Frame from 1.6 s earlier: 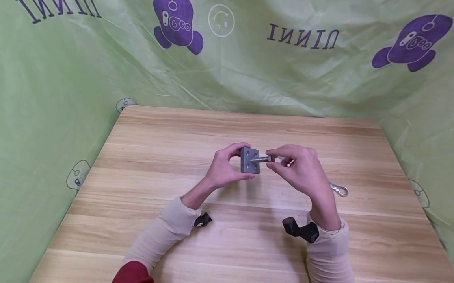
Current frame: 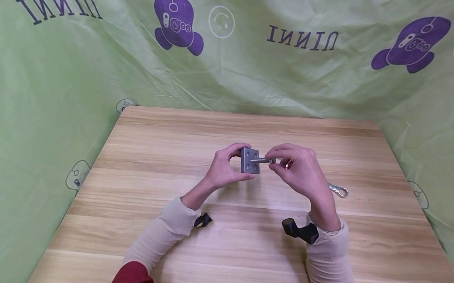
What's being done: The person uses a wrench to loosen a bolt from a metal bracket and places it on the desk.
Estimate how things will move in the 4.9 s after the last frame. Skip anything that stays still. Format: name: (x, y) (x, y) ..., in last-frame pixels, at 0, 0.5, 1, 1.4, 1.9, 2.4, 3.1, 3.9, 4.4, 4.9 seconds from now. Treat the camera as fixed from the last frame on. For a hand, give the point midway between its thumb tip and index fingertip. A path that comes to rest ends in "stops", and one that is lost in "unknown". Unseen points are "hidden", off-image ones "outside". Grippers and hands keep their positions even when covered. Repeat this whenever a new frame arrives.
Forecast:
right hand: (270, 162) (267, 156) (268, 161) (269, 160) (271, 161) (268, 153) (267, 159) (269, 162) (270, 155) (268, 159)

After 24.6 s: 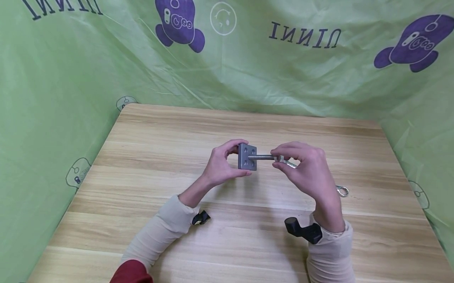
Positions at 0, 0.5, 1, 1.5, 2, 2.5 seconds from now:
gray square metal bracket: (248, 157) (246, 156) (239, 149) (232, 146) (226, 147) (221, 152)
silver hex bolt: (264, 157) (263, 157) (266, 151) (260, 155) (254, 159) (253, 161)
left hand: (250, 158) (249, 157) (240, 149) (232, 146) (226, 148) (221, 153)
right hand: (275, 159) (274, 160) (276, 152) (266, 155) (261, 160) (261, 164)

